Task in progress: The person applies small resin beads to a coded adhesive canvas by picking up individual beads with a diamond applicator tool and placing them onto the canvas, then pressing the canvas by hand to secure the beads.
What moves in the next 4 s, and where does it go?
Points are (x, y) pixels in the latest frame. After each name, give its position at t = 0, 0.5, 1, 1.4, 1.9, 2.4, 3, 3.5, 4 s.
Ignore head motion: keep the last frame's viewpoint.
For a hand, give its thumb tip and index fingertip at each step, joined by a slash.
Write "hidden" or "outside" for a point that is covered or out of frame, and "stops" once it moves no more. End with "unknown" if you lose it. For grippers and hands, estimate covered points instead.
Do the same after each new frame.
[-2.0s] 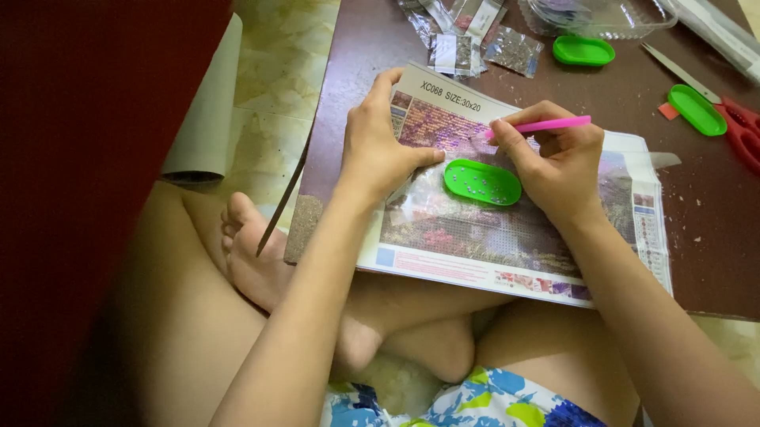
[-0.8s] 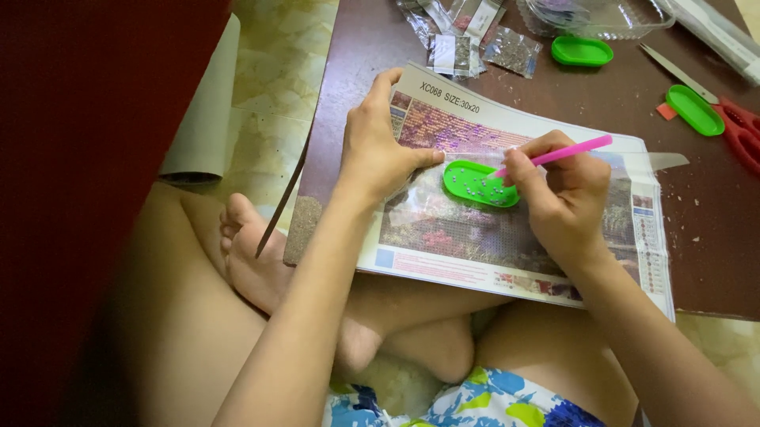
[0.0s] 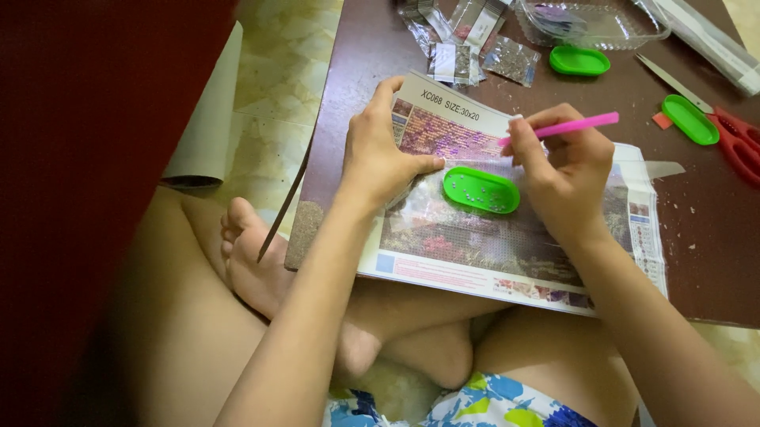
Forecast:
pink diamond applicator pen: (556, 130) (536, 128) (531, 129) (529, 129) (529, 130) (528, 133) (557, 141) (548, 169) (564, 155)
right hand: (516, 128)/(518, 132) (499, 129)/(502, 132) (497, 129)/(499, 132) (492, 131)/(496, 134) (494, 131)/(498, 134) (493, 132)/(497, 135) (516, 139)/(520, 142) (514, 169)/(514, 173) (521, 154)/(525, 156)

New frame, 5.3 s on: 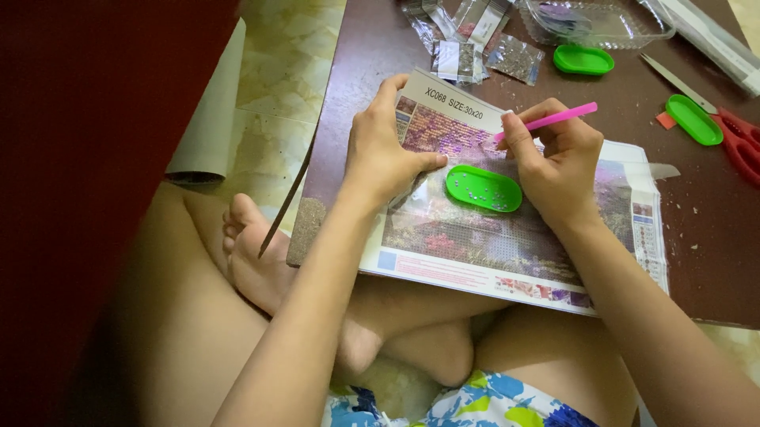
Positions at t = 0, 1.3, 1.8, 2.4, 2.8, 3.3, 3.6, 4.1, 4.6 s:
pink diamond applicator pen: (543, 123) (572, 137) (535, 174) (556, 152) (552, 124) (546, 125) (545, 126) (544, 127) (557, 127)
right hand: (506, 121)/(511, 128) (531, 130)/(531, 138) (497, 174)/(498, 177) (516, 152)/(516, 153) (516, 121)/(523, 128) (511, 124)/(515, 130) (511, 123)/(515, 130) (510, 124)/(514, 133) (519, 122)/(523, 125)

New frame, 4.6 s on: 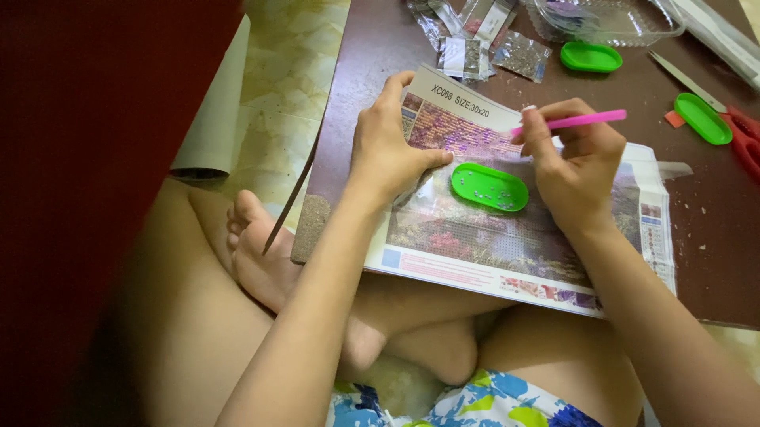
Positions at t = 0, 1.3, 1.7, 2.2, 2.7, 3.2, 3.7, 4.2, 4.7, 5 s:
pink diamond applicator pen: (565, 123) (529, 164) (530, 165) (527, 164) (523, 164) (526, 167) (525, 166) (496, 163) (494, 164) (494, 158)
right hand: (526, 119)/(530, 121) (501, 152)/(491, 140) (501, 150)/(489, 138) (497, 153)/(487, 135) (495, 156)/(483, 138) (496, 157)/(487, 142) (486, 157)/(482, 148) (462, 180)/(458, 148) (462, 177)/(458, 149) (462, 170)/(457, 139)

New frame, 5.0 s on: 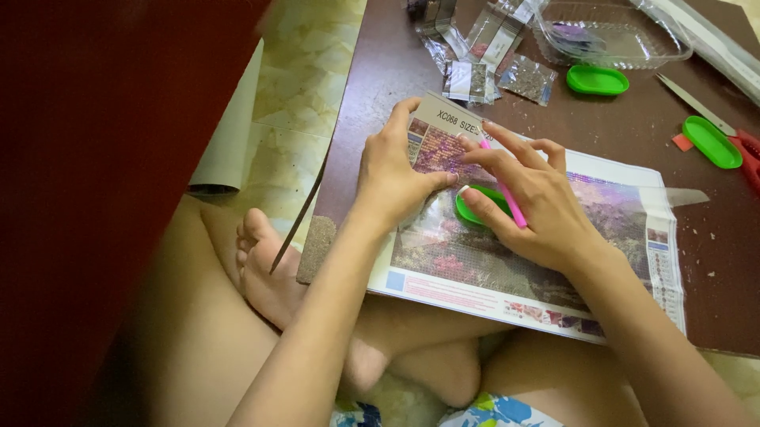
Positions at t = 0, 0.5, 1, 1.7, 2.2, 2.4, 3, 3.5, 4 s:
pink diamond applicator pen: (502, 183) (494, 179) (490, 176) (482, 181) (485, 185) (497, 183) (499, 188) (499, 190) (504, 187)
right hand: (470, 195)/(465, 163) (463, 193)/(457, 161) (454, 189)/(451, 157) (450, 197)/(444, 165) (452, 198)/(448, 167) (465, 195)/(459, 164) (469, 200)/(461, 169) (470, 201)/(461, 176) (475, 195)/(470, 173)

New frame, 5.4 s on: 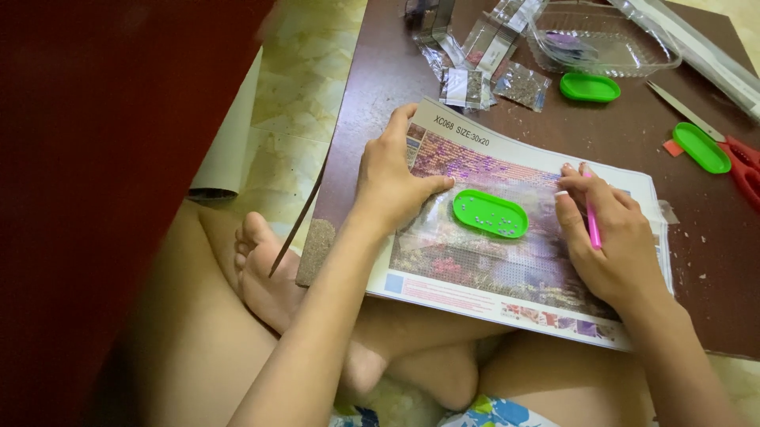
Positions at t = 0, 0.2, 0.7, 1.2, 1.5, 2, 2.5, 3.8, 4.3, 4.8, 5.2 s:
pink diamond applicator pen: (590, 208) (590, 209) (607, 213) (615, 208) (621, 210) (619, 209) (621, 210) (571, 199) (563, 199) (590, 167) (566, 150)
right hand: (561, 207)/(561, 185) (561, 207)/(565, 189) (586, 196)/(591, 186) (595, 193)/(606, 186) (599, 196)/(611, 188) (593, 197)/(610, 193) (585, 194)/(624, 194) (535, 189)/(525, 198) (533, 188)/(526, 204) (550, 159)/(546, 165) (531, 147)/(528, 153)

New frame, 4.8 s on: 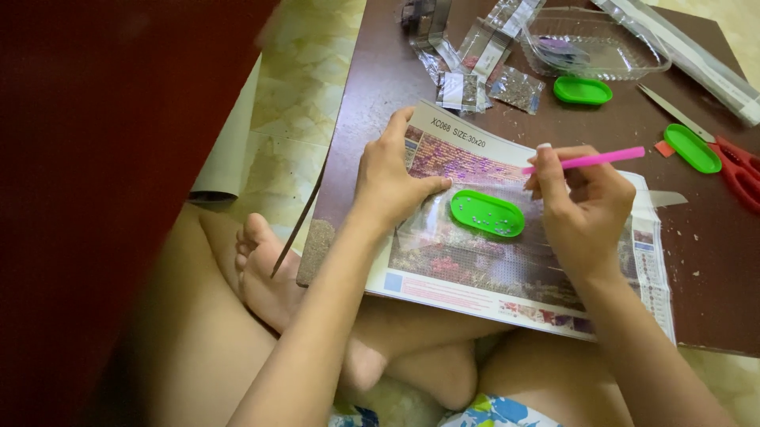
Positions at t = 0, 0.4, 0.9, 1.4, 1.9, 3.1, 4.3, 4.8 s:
pink diamond applicator pen: (582, 161) (559, 146) (554, 152) (550, 154) (543, 155) (536, 158) (532, 161) (550, 159)
right hand: (543, 154)/(539, 161) (524, 143)/(522, 150) (521, 143)/(515, 153) (513, 147)/(511, 157) (509, 149)/(505, 160) (503, 151)/(501, 161) (499, 152)/(500, 164) (519, 149)/(513, 142)

